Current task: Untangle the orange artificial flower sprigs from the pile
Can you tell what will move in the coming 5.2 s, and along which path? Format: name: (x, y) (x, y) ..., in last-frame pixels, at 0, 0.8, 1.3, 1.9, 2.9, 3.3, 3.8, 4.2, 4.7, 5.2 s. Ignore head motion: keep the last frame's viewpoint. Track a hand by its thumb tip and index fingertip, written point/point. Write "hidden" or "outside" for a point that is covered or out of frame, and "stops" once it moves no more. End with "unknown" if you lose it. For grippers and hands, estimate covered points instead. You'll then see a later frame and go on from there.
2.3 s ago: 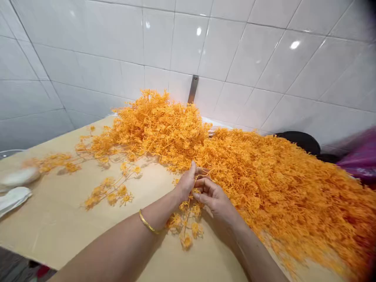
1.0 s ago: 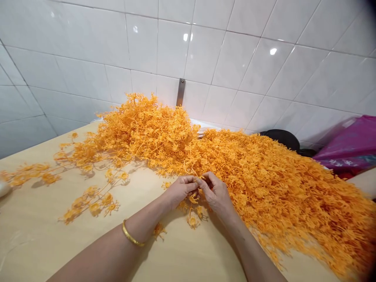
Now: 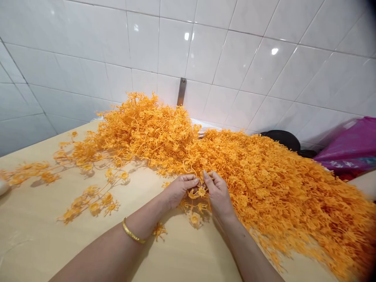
small orange artificial flower sprig: (197, 199) (196, 194) (197, 200) (199, 203) (200, 187) (210, 193) (210, 193) (198, 184) (205, 186) (210, 186)
left hand: (202, 181)/(199, 187) (195, 175)/(191, 175) (202, 183)/(199, 187) (204, 183)/(199, 187) (200, 171)/(197, 173) (214, 186)/(211, 183) (212, 185)/(211, 184) (198, 177)/(196, 174) (203, 180)/(203, 182) (210, 177)/(204, 183)
right hand: (205, 174)/(207, 184) (218, 173)/(222, 166) (203, 177)/(206, 183) (223, 167)/(225, 173) (207, 181)/(205, 184) (217, 177)/(213, 180) (233, 168)/(229, 174) (227, 169)/(223, 168) (216, 173)/(218, 186) (224, 168)/(222, 178)

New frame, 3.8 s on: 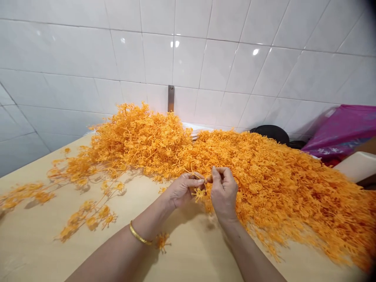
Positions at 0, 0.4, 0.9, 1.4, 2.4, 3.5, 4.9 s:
small orange artificial flower sprig: (203, 193) (191, 186) (198, 187) (202, 186) (190, 184) (182, 182) (176, 145)
left hand: (203, 185)/(203, 184) (191, 179)/(189, 176) (195, 181)/(196, 183) (200, 178)/(196, 184) (188, 174)/(185, 180) (185, 173)/(181, 182) (175, 137)/(177, 146)
right hand: (222, 167)/(220, 172) (217, 168)/(213, 167) (206, 173)/(210, 185) (214, 167)/(213, 177) (193, 173)/(200, 181) (182, 184)/(188, 195) (195, 198)/(190, 202)

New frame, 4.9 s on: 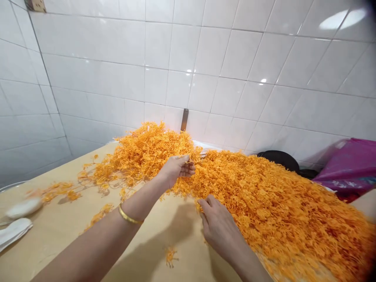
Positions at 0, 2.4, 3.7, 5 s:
long-stemmed orange artificial flower sprig: hidden (181, 206) (193, 208) (192, 208)
left hand: (190, 156)/(192, 164) (196, 201)/(189, 201) (202, 190)/(194, 195) (195, 190)/(191, 191)
right hand: (204, 215)/(199, 218) (197, 184)/(194, 188) unknown

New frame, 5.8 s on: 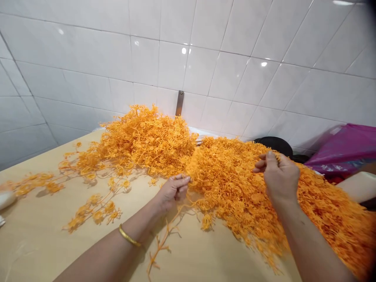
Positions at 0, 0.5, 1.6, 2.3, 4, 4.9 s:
long-stemmed orange artificial flower sprig: (183, 201) (175, 183) (181, 199) (182, 210) (185, 204) (184, 200)
left hand: (190, 180)/(188, 185) (176, 168)/(179, 177) (187, 183)/(190, 186) (197, 188)/(193, 195) (182, 175)/(186, 185) (178, 172)/(186, 174)
right hand: (262, 155)/(254, 160) (197, 194)/(191, 183) (219, 225)/(216, 197) (244, 209)/(244, 193) (209, 181)/(205, 173) (217, 177)/(207, 169)

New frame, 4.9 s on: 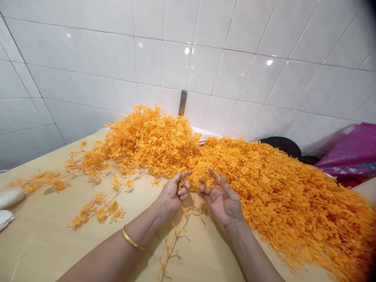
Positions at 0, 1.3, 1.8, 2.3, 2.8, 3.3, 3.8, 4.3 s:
long-stemmed orange artificial flower sprig: (187, 201) (196, 207) (203, 210) (197, 210) (197, 210) (197, 213) (199, 213) (198, 226)
left hand: (181, 172)/(190, 174) (198, 178)/(203, 175) (203, 187)/(204, 198) (194, 181)/(198, 183) (198, 183)/(198, 193) (201, 186)/(200, 197) (201, 186)/(203, 194) (210, 198)/(202, 212)
right hand: (221, 178)/(211, 169) (203, 187)/(201, 194) (215, 182)/(213, 183) (208, 184)/(205, 194) (203, 186)/(203, 195) (259, 174)/(254, 181) (231, 177)/(233, 170) (202, 189)/(200, 195)

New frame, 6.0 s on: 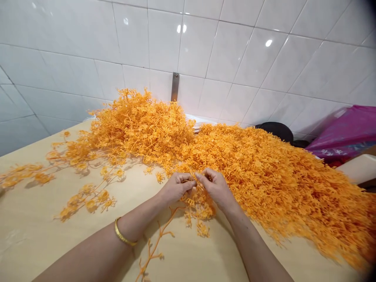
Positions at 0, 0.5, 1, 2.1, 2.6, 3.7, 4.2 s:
long-stemmed orange artificial flower sprig: (189, 204) (189, 200) (189, 202) (200, 205) (200, 189) (212, 167) (207, 172)
left hand: (199, 183)/(195, 189) (191, 172)/(192, 178) (185, 172)/(191, 176) unknown
right hand: (198, 173)/(206, 183) (252, 157)/(251, 160) (204, 170)/(200, 168) (205, 176)/(209, 184) (256, 135)/(254, 143) (222, 134)/(222, 141) (211, 142)/(208, 146)

